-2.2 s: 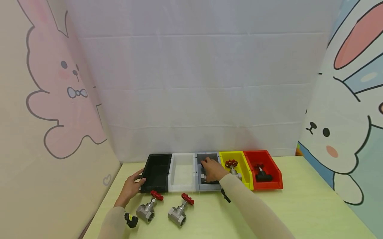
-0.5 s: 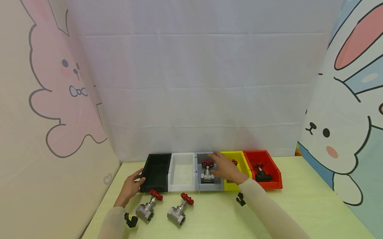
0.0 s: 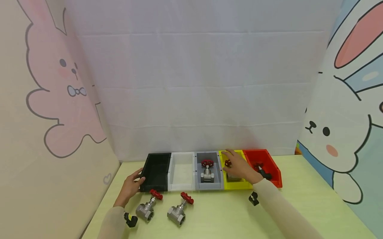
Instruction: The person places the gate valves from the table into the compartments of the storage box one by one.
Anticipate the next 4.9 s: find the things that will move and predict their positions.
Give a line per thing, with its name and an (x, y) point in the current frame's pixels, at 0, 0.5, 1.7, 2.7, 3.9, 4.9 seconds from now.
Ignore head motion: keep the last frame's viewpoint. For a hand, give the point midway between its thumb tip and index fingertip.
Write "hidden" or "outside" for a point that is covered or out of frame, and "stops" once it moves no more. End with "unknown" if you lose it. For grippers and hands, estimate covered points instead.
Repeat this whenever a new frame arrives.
right hand: (221, 161) (238, 158) (268, 155) (274, 164) stops

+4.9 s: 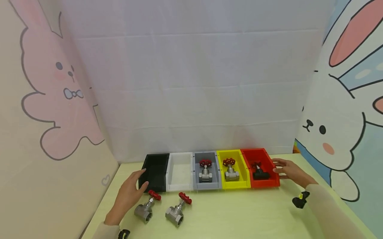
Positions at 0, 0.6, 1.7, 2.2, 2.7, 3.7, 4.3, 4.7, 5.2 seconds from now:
silver gate valve with red handwheel: (178, 210) (178, 210) (178, 210) (178, 210) (178, 210) (177, 211) (178, 211) (176, 202) (175, 191)
left hand: (146, 176) (162, 190) (179, 212) (181, 211) (184, 214) (183, 211) (183, 209) (180, 201) (179, 191)

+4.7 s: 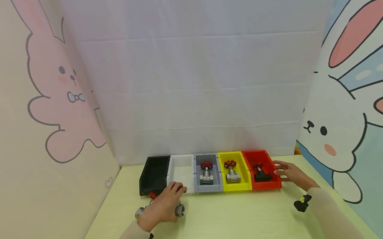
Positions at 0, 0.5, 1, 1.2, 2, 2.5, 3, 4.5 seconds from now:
silver gate valve with red handwheel: (177, 204) (176, 193) (177, 182) (178, 179) (181, 173) (182, 173) stops
left hand: (181, 203) (180, 193) (180, 182) (181, 178) (183, 171) (185, 171) (186, 172) (187, 173)

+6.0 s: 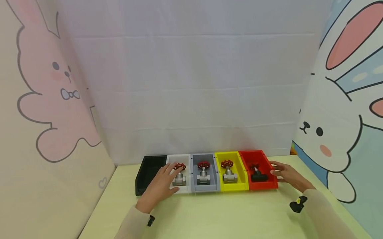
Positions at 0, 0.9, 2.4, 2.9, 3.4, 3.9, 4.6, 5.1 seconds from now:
silver gate valve with red handwheel: (142, 211) (142, 211) (142, 211) (142, 211) (144, 212) (142, 213) (142, 211) (145, 203)
left hand: (180, 179) (162, 195) (149, 209) (149, 207) (148, 207) (146, 209) (147, 210) (149, 202)

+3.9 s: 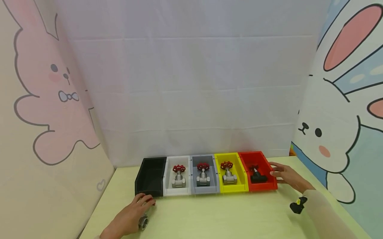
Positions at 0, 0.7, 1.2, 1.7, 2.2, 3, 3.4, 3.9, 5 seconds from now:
silver gate valve with red handwheel: (142, 216) (142, 213) (145, 205) (146, 196) (147, 186) (149, 176) (150, 175) (152, 176) (153, 178)
left hand: (145, 211) (147, 213) (149, 205) (149, 194) (150, 186) (151, 175) (151, 174) (153, 173) (155, 175)

